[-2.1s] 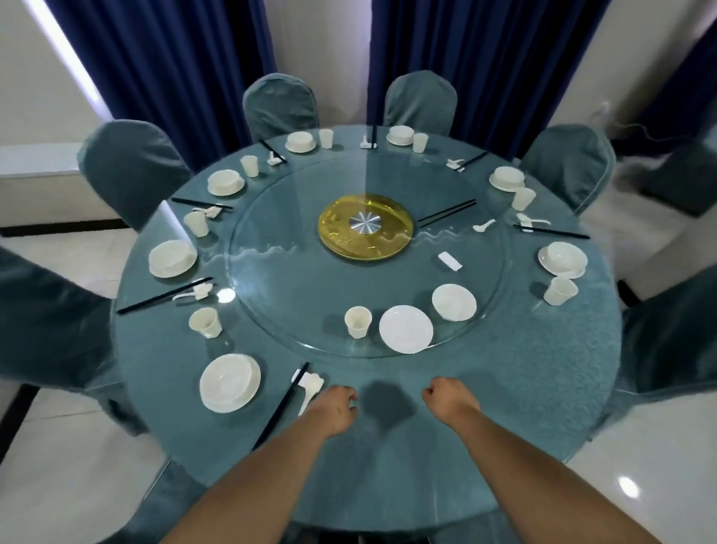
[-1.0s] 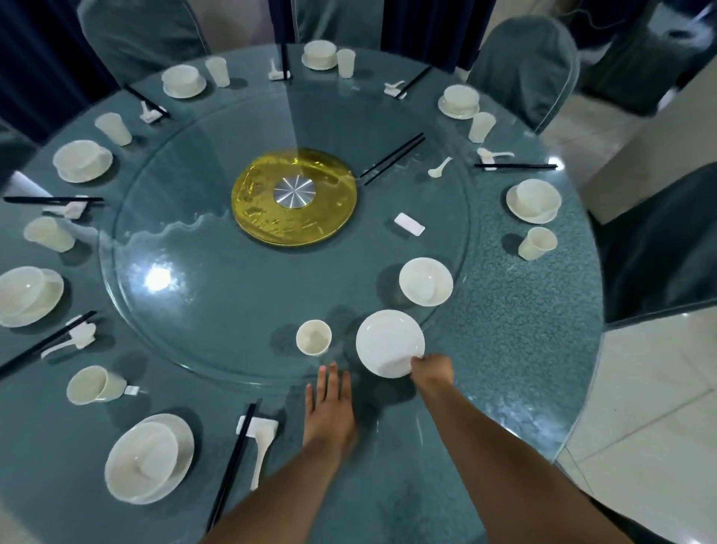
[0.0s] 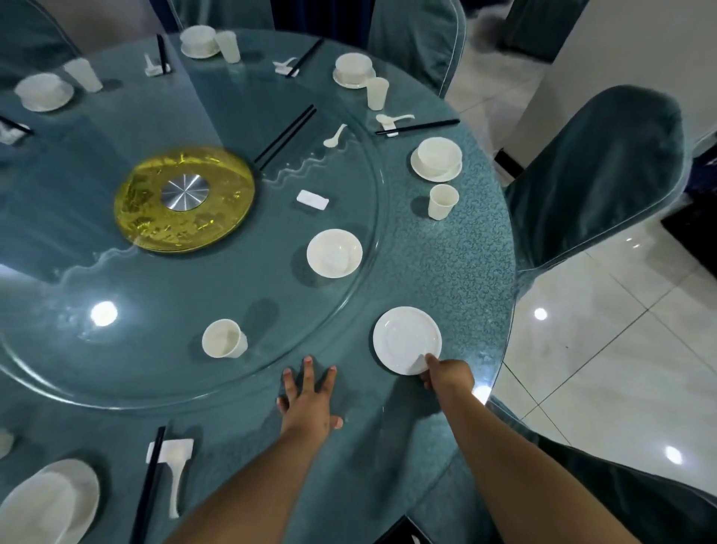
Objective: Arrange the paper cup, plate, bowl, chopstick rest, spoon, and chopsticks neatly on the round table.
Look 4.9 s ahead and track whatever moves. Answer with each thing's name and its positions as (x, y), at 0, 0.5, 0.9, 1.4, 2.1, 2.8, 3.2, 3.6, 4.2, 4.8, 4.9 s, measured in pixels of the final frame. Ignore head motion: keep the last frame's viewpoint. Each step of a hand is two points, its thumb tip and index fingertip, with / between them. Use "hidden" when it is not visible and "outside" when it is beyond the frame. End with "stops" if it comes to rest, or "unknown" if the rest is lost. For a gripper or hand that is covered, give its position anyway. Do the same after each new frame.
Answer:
white paper cup: (224, 339) (224, 339) (234, 335) (309, 370) (314, 381) stops
white bowl: (334, 254) (334, 254) (334, 254) (334, 254) (334, 254) (334, 254) (357, 271) (402, 305) (408, 336) (397, 329) (397, 329)
left hand: (338, 420)/(331, 366) (283, 356)/(283, 338) (239, 353)/(224, 315) (317, 393)/(306, 352) (309, 329)/(292, 313) (303, 323)/(287, 286) (304, 322)/(290, 285) (307, 321)/(291, 285) (293, 333)/(281, 293) (247, 335)/(224, 308) (249, 332)/(220, 302)
right hand: (431, 355)/(422, 377) (386, 321)/(387, 336) (339, 321)/(337, 338) (381, 337)/(382, 352) (384, 329)/(381, 343) (348, 261)/(346, 280) (375, 287)/(365, 297) (422, 328)/(409, 337) (435, 348)/(432, 373) (334, 304)/(340, 312) (317, 299)/(322, 307)

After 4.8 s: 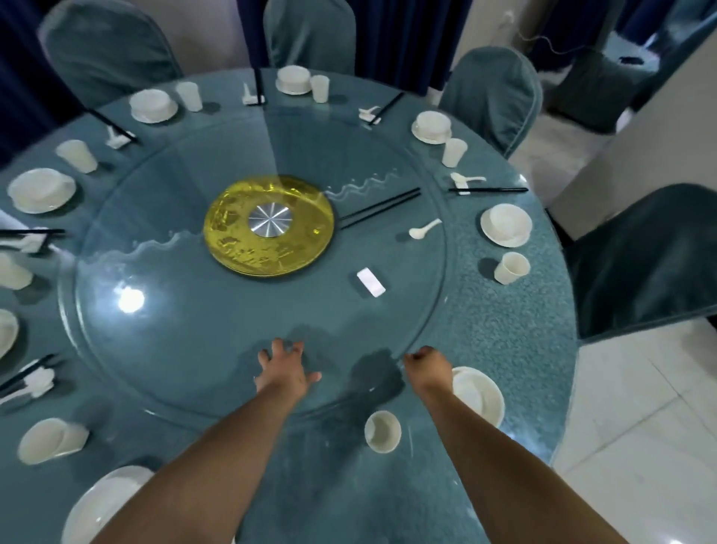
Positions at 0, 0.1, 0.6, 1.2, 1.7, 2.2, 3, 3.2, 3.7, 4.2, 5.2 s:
white chopstick rest: (371, 282) (371, 282) (341, 305) (355, 312) (472, 320) (484, 318) stops
white soup spoon: (423, 230) (423, 230) (423, 230) (423, 230) (423, 230) (423, 230) (417, 279) (406, 288) (433, 295) (495, 307) (495, 315)
left hand: (320, 372)/(299, 341) (322, 369)/(296, 334) (292, 384)/(273, 339) (268, 387)/(259, 340) (376, 329)/(355, 288) (386, 332)/(369, 292) (349, 359)/(345, 311) (342, 363)/(340, 314) (347, 360)/(343, 313) (357, 354)/(351, 307) (346, 361)/(343, 314)
right hand: (409, 357)/(411, 365) (392, 349)/(395, 357) (338, 322)/(352, 319) (356, 325)/(369, 318) (468, 330)/(477, 328) (475, 325)/(482, 328) (413, 307)/(409, 303) (410, 312)/(405, 310) (443, 321)/(437, 318) (501, 326)/(500, 325) (458, 302)/(459, 300)

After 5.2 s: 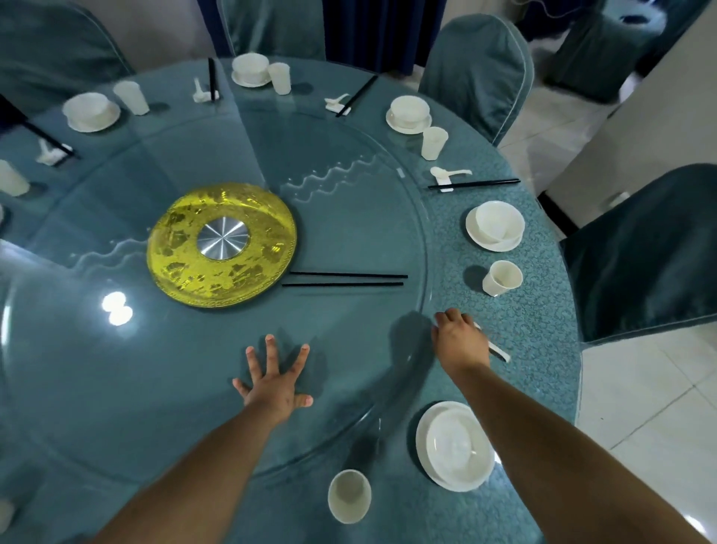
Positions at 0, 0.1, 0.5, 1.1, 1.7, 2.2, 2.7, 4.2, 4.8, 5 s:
small white plate: (455, 446) (455, 446) (455, 446) (455, 446) (455, 446) (455, 446) (455, 446) (445, 448) (448, 468) (448, 469)
white paper cup: (350, 496) (350, 496) (350, 496) (350, 496) (350, 496) (350, 496) (350, 496) (350, 493) (371, 479) (374, 481)
white bowl: (459, 446) (459, 446) (459, 446) (459, 446) (459, 446) (459, 446) (459, 446) (450, 450) (453, 470) (453, 472)
pair of black chopsticks: (346, 279) (346, 279) (325, 302) (320, 319) (375, 326) (459, 344) (506, 373) (514, 384) stops
left hand: (311, 404)/(306, 347) (299, 411)/(299, 352) (261, 429)/(272, 367) (253, 431)/(267, 370) (275, 421)/(282, 361) (330, 389)/(318, 336) (363, 357)/(341, 313) (375, 541)/(346, 457) (384, 510)/(372, 453) (404, 515)/(376, 446)
right hand: (438, 326)/(440, 322) (413, 321)/(417, 316) (348, 321)/(354, 298) (342, 323)/(344, 321) (390, 331)/(391, 327) (463, 350)/(465, 339) (513, 378)/(514, 374) (473, 471)/(482, 439) (480, 487)/(489, 457) (484, 474)/(495, 451)

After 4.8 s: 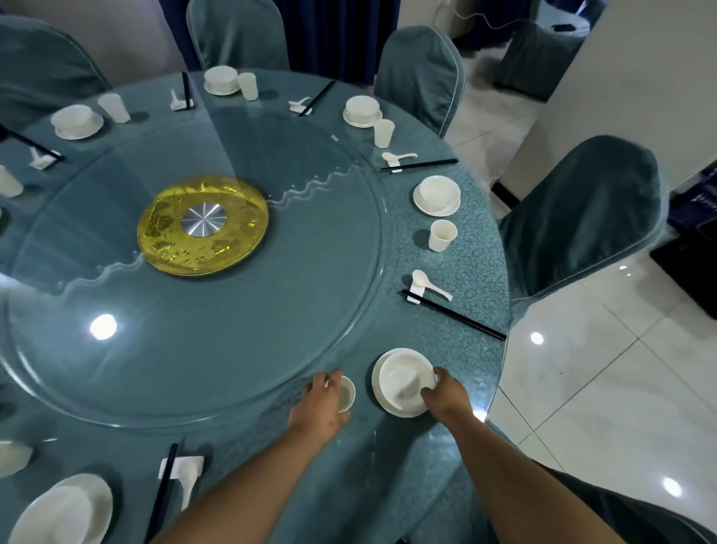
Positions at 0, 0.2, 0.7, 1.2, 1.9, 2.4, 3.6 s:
white chopstick rest: (416, 292) (416, 292) (416, 292) (416, 292) (417, 293) (418, 296) (416, 307)
white soup spoon: (428, 284) (428, 284) (428, 284) (428, 284) (428, 284) (428, 284) (427, 303)
left hand: (350, 412)/(339, 373) (365, 411)/(341, 366) (370, 356)/(354, 345) (368, 305)/(360, 278) (414, 305)/(428, 257) (420, 307)/(437, 261) (414, 319)/(418, 270)
right hand: (426, 389)/(435, 370) (428, 378)/(440, 365) (448, 340)/(455, 331) (434, 306)/(438, 287) (449, 315)/(449, 306) (450, 316)/(449, 309) (445, 308)/(443, 299)

